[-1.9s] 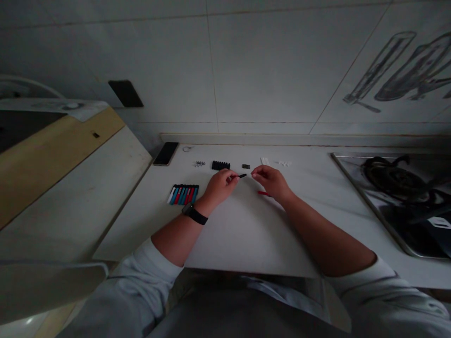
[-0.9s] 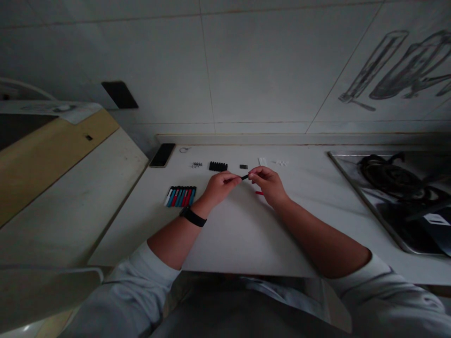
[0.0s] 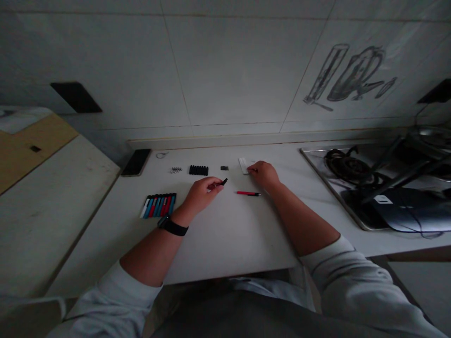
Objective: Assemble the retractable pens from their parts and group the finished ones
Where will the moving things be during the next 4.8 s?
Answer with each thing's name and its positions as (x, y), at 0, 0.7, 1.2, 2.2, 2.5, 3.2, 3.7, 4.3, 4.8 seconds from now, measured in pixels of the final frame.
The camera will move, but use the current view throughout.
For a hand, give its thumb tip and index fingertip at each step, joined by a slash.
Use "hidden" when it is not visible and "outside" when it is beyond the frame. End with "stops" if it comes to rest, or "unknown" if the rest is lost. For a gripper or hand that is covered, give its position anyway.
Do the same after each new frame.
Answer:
red pen barrel with black clicker: (247, 193) (247, 193) (247, 193) (247, 193) (247, 193) (247, 193) (247, 193) (240, 188) (241, 172)
thin white ink refill: hidden hidden (251, 176) (235, 178) (232, 179) (232, 183) hidden hidden hidden
left hand: (222, 187)/(222, 184) (223, 187)/(223, 185) (222, 186)/(223, 184) (217, 184)/(219, 182) (217, 184)/(218, 182) (222, 189)/(223, 187) (224, 191)/(226, 189) (214, 182)/(216, 180) (215, 184)/(217, 181)
right hand: (251, 171)/(248, 170) (257, 179)/(254, 181) (254, 180)/(250, 182) (235, 179)/(233, 181) (236, 178)/(233, 180) (230, 182)/(228, 183) (231, 176)/(226, 172) (237, 190)/(239, 190) (237, 172)/(236, 173)

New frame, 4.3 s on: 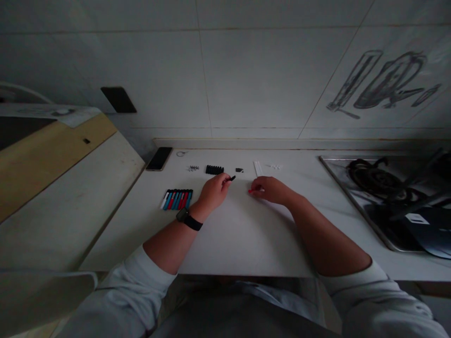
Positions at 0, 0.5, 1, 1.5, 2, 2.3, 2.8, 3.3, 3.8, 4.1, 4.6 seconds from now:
red pen barrel with black clicker: (256, 191) (259, 174) (257, 180) (251, 185) stops
left hand: (229, 182)/(231, 181) (230, 184)/(232, 182) (230, 185)/(232, 183) (235, 186)/(235, 186) (233, 184)/(231, 192) (233, 183)/(231, 192) (232, 181)/(231, 186) (233, 183)/(232, 188) (234, 186)/(233, 182) (232, 182)/(231, 189) (234, 184)/(232, 190)
right hand: (251, 192)/(253, 193) (253, 175)/(252, 176) (252, 180)/(250, 180) (246, 185)/(245, 185) stops

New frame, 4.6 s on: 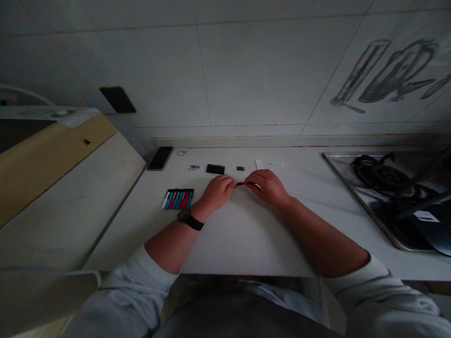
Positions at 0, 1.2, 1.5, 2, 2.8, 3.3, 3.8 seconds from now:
red pen barrel with black clicker: (251, 184) (251, 184) (249, 172) (260, 171) (265, 169) (295, 153) (326, 173)
black pen grip with silver tip: (240, 183) (239, 184) (237, 178) (251, 183) (256, 180) (285, 162) (325, 184)
right hand: (247, 184)/(245, 185) (248, 183)/(245, 183) (257, 169)/(259, 165) (266, 162)/(270, 160) (273, 158)/(277, 156) (307, 144)/(311, 143) (324, 161)/(330, 158)

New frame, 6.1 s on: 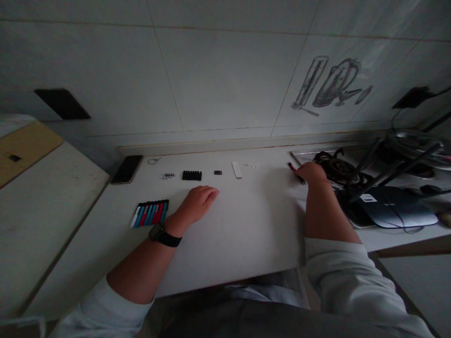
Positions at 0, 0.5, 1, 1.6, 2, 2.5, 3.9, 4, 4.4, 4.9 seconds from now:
blue pen barrel with black clicker: (164, 211) (164, 211) (164, 211) (164, 213) (163, 214) (176, 207) (216, 183) (215, 182) (211, 181) (205, 177)
left hand: (218, 193)/(220, 195) (215, 195)/(220, 194) (177, 179)/(174, 185) (167, 203)/(166, 199) (166, 203)/(165, 202) (183, 196)/(177, 198) (217, 180)/(216, 179) (218, 182)/(217, 181) (217, 184)/(217, 183) (207, 178)/(209, 177)

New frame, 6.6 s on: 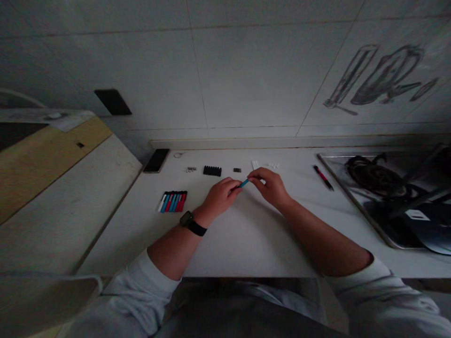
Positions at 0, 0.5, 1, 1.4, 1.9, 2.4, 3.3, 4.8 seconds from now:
blue pen barrel with black clicker: (242, 185) (242, 184) (259, 176) (254, 184) (261, 185) (267, 186) stops
black pen grip: hidden hidden hidden hidden (220, 172) (220, 172) (230, 172) (236, 180)
left hand: (240, 189)/(243, 187) (241, 190)/(242, 190) (239, 187)/(240, 185) (240, 189)/(241, 186) (192, 171)/(188, 159) (196, 179)/(194, 169) (211, 177)/(211, 176) (230, 183)/(228, 181)
right hand: (249, 178)/(249, 179) (244, 186)/(244, 185) (257, 178)/(253, 176) (255, 185)/(252, 185) (252, 182)/(248, 179) (231, 181)/(227, 176) (233, 174)/(229, 172) (240, 183)/(238, 180)

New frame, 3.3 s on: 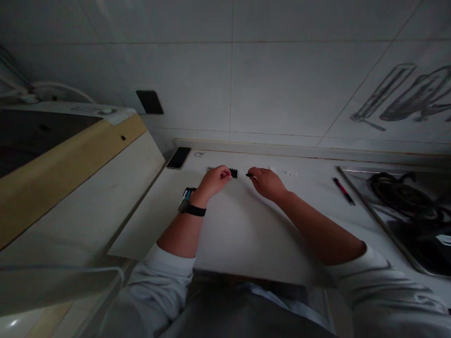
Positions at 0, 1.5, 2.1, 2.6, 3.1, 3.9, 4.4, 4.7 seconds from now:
black pen grip: (249, 176) (256, 184) (255, 185) (254, 184) (254, 185) (255, 185) (256, 186) (254, 189)
left hand: (230, 178)/(230, 178) (249, 186)/(247, 184) (249, 186)/(247, 185) (247, 185)/(246, 185) (248, 186)/(246, 185) (249, 186)/(246, 185) (248, 186)/(247, 186) (248, 191)/(249, 187)
right hand: (252, 178)/(248, 175) (259, 187)/(257, 184) (259, 186)/(257, 187) (258, 189)/(259, 180) (259, 187)/(258, 186) (259, 189)/(258, 184) (260, 187)/(257, 188) (256, 191)/(254, 190)

